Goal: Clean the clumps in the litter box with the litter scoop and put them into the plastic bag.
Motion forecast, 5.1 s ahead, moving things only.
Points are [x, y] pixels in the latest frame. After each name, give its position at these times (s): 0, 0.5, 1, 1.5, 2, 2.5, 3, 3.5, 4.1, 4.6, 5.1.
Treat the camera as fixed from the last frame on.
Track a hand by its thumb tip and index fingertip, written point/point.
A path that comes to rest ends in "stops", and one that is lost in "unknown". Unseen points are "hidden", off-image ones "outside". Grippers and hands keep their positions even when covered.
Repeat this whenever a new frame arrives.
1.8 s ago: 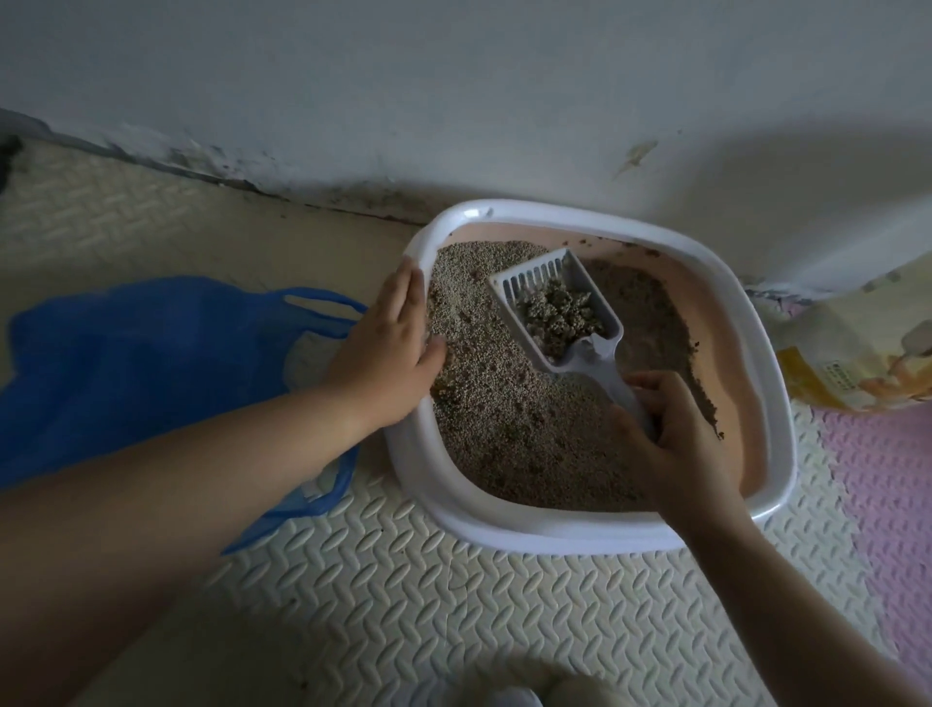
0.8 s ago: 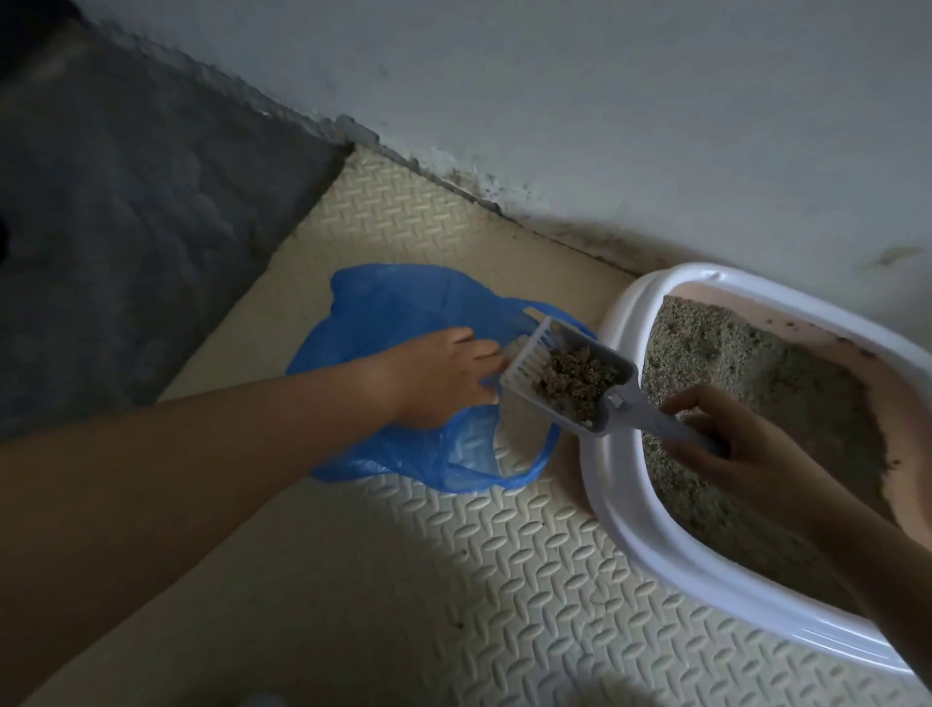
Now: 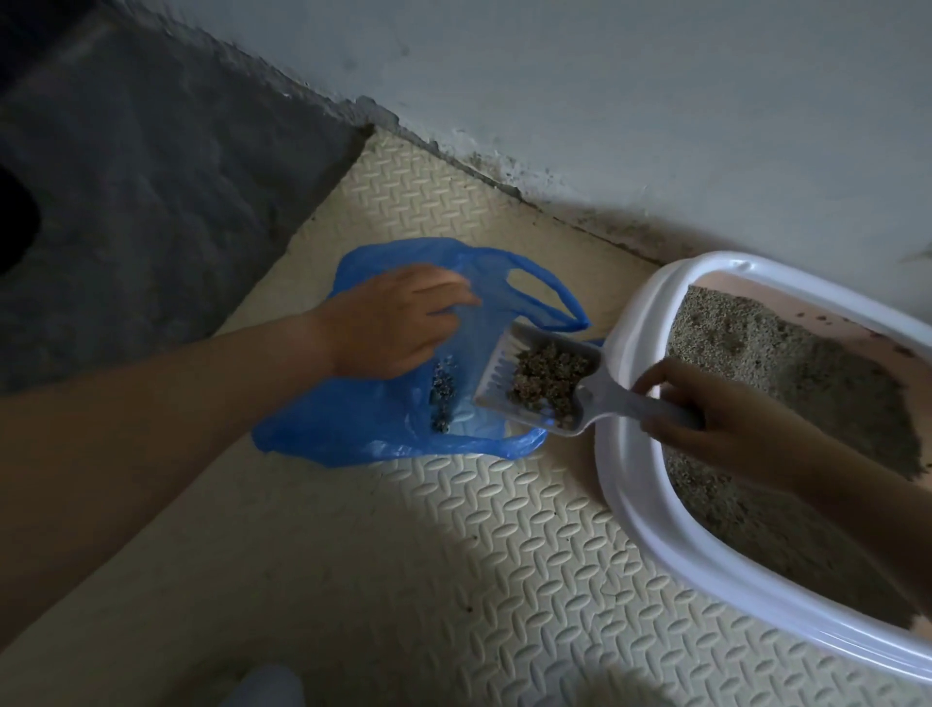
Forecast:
grey slotted litter scoop: [580, 388] [477, 322] [450, 314] [461, 339] [469, 339] [606, 355] [833, 469] [859, 518] [714, 461] [685, 421] [803, 395]
blue plastic bag: [415, 372] [404, 370] [403, 367] [403, 368] [401, 368] [422, 372] [428, 325] stops
left hand: [438, 329]/[435, 332] [389, 302]/[391, 321] [378, 302]/[384, 306] [373, 306]/[380, 307] [378, 306]/[383, 307] [474, 328]/[487, 318] [700, 370]/[699, 314] [678, 345]/[680, 289] [674, 337]/[680, 285] [681, 335]/[683, 284] [679, 331]/[683, 283]
right hand: [642, 424]/[635, 408] [530, 314]/[526, 292] [516, 315]/[488, 298] [541, 336]/[507, 326] [547, 355]/[525, 341] [682, 378]/[675, 356] [916, 514]/[899, 486] outside/[931, 523] [755, 501]/[760, 490] [731, 458]/[722, 448] [826, 465]/[826, 445]

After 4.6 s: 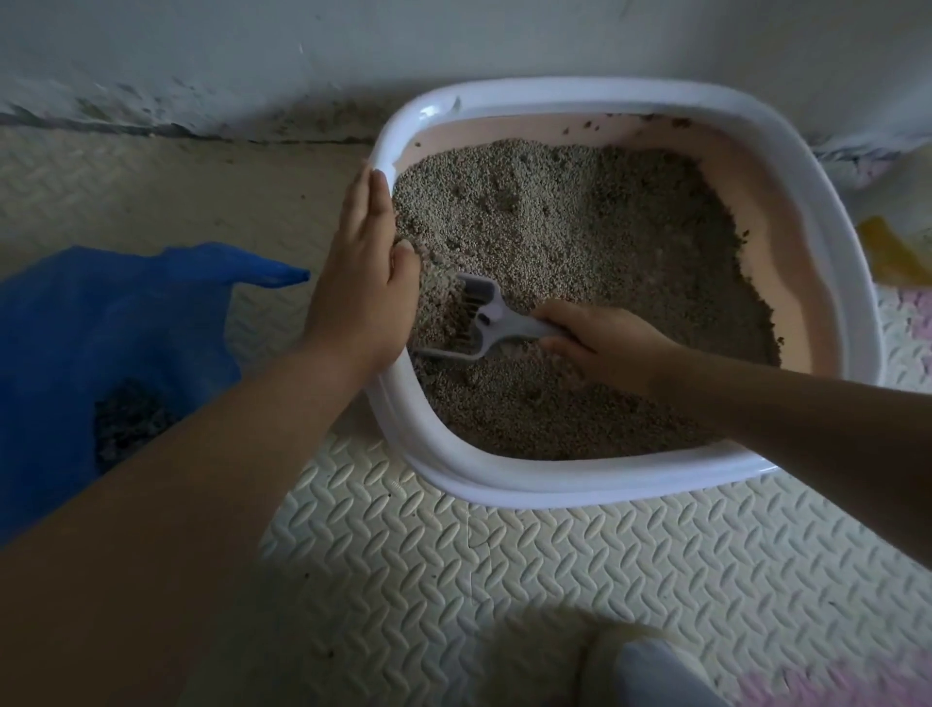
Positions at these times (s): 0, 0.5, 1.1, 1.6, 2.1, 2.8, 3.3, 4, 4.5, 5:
grey slotted litter scoop: [484, 321] [576, 232] [582, 237] [598, 257] [574, 255] [545, 223] [581, 225] [572, 266] [505, 257] [513, 225]
right hand: [541, 339]/[534, 329] [623, 301]/[620, 277] [622, 312]/[621, 289] [636, 332]/[634, 309] [611, 287]/[613, 311] [560, 289]/[561, 283] [610, 312]/[608, 286] [618, 340]/[606, 307] [555, 280]/[567, 304] [554, 281]/[548, 257]

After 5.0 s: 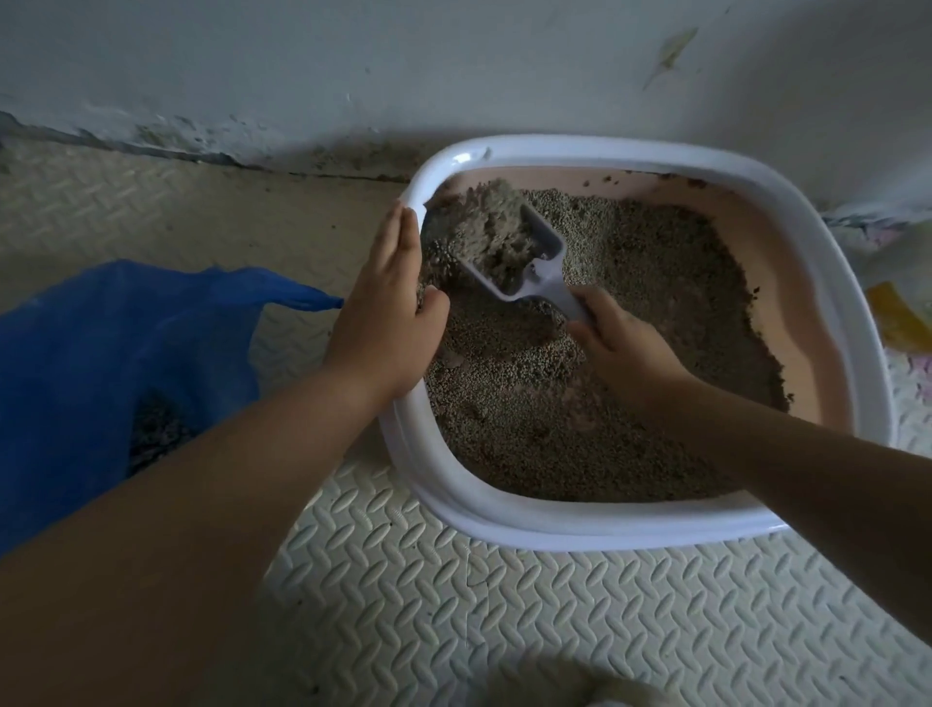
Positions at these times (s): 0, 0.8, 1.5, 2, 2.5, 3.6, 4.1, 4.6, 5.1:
grey slotted litter scoop: [532, 267] [611, 285] [613, 314] [619, 330] [651, 301] [548, 331] [339, 415] [229, 393] [46, 389]
blue plastic bag: [124, 382] [124, 382] [124, 382] [124, 382] [124, 382] [124, 382] [135, 432] [103, 455] [104, 461]
left hand: [431, 280]/[410, 200] [426, 281]/[408, 202] [428, 282]/[410, 202] [428, 281]/[410, 203] [427, 283]/[409, 202] [326, 358]/[355, 276] [140, 471]/[153, 454] outside/[1, 456] outside
right hand: [569, 323]/[564, 299] [667, 352]/[653, 322] [671, 379]/[656, 344] [682, 388]/[663, 346] [709, 367]/[693, 325] [621, 378]/[606, 341] [440, 437]/[406, 410] [330, 387]/[279, 371] [103, 366]/[89, 342]

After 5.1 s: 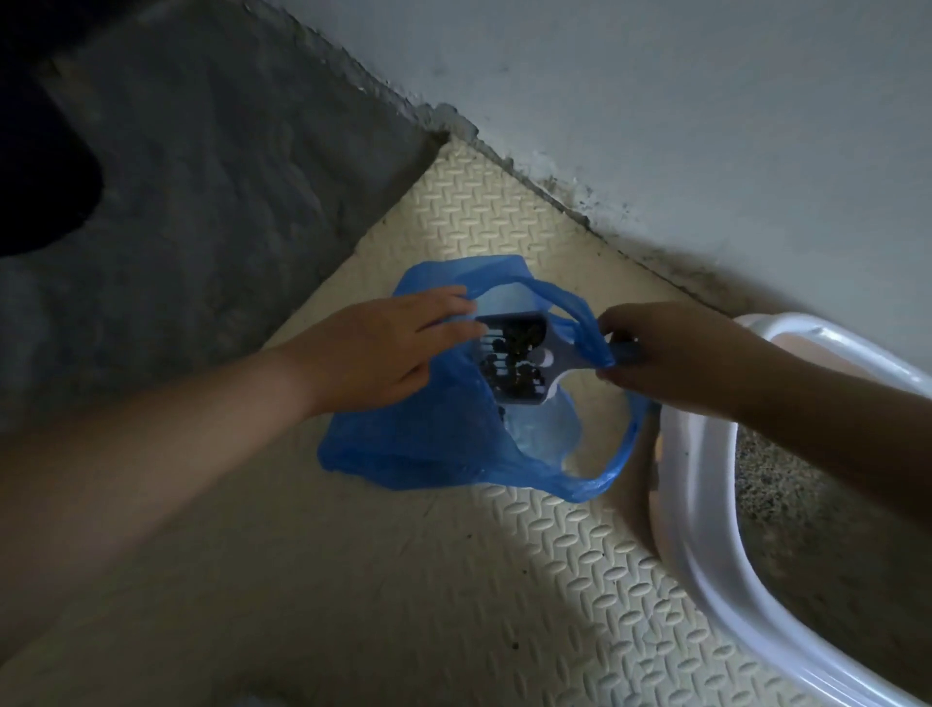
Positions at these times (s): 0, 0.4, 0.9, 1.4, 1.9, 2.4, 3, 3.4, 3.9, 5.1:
grey slotted litter scoop: [536, 353] [523, 341] [539, 344] [585, 371] [781, 503] [927, 600] [869, 606] [856, 604] [744, 523] [814, 550]
blue plastic bag: [459, 394] [460, 393] [464, 392] [473, 395] [525, 369] stops
left hand: [431, 352]/[469, 328] [458, 335]/[452, 345] [473, 320]/[470, 333] [501, 329]/[501, 342] [636, 399]/[659, 384] [793, 480]/[781, 427] [748, 447]/[755, 387] [752, 445]/[755, 387] [751, 444]/[755, 385] [744, 471]/[756, 391]
right hand: [595, 364]/[579, 341] [597, 359]/[580, 342] [612, 378]/[591, 352] [658, 407]/[648, 382] outside/[843, 502] outside outside outside/[925, 628] [797, 555]/[795, 562] [876, 600]/[881, 609]

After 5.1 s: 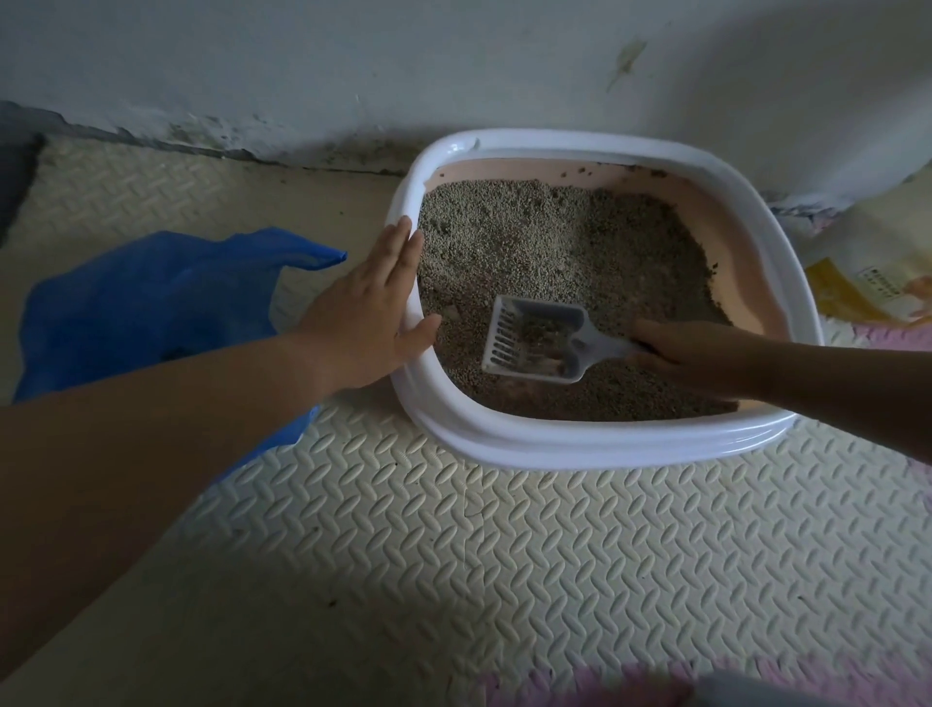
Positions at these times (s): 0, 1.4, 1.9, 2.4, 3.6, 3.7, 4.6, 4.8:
grey slotted litter scoop: [568, 344] [546, 265] [574, 257] [600, 260] [565, 279] [561, 281] [483, 267] [487, 253]
right hand: [625, 356]/[635, 361] [585, 306]/[594, 323] [608, 309]/[624, 329] [629, 315]/[640, 337] [603, 333]/[622, 347] [601, 333]/[625, 348] [510, 267]/[535, 293] [536, 263]/[543, 267]

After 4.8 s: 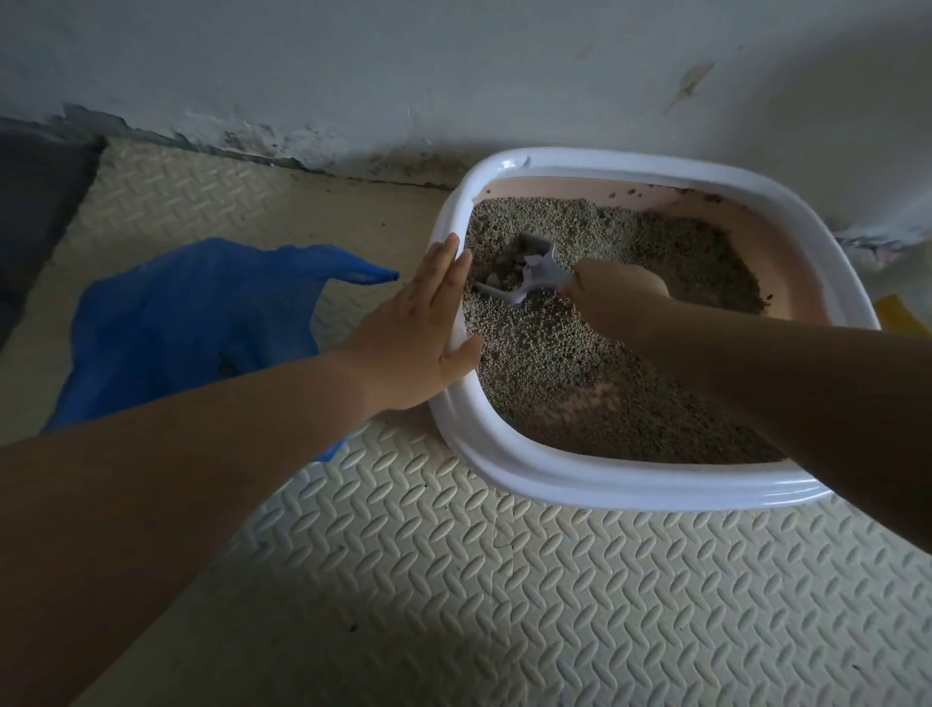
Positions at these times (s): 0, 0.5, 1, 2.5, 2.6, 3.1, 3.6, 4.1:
grey slotted litter scoop: [530, 273] [543, 268] [626, 294] [527, 325] [525, 319] [595, 320] [609, 322] [595, 339]
right hand: [581, 286]/[588, 290] [584, 290]/[600, 303] [677, 345]/[691, 361] [566, 321]/[593, 336] [567, 319]/[585, 327] [650, 357]/[659, 364] [673, 366]/[685, 369] [652, 382]/[660, 378]

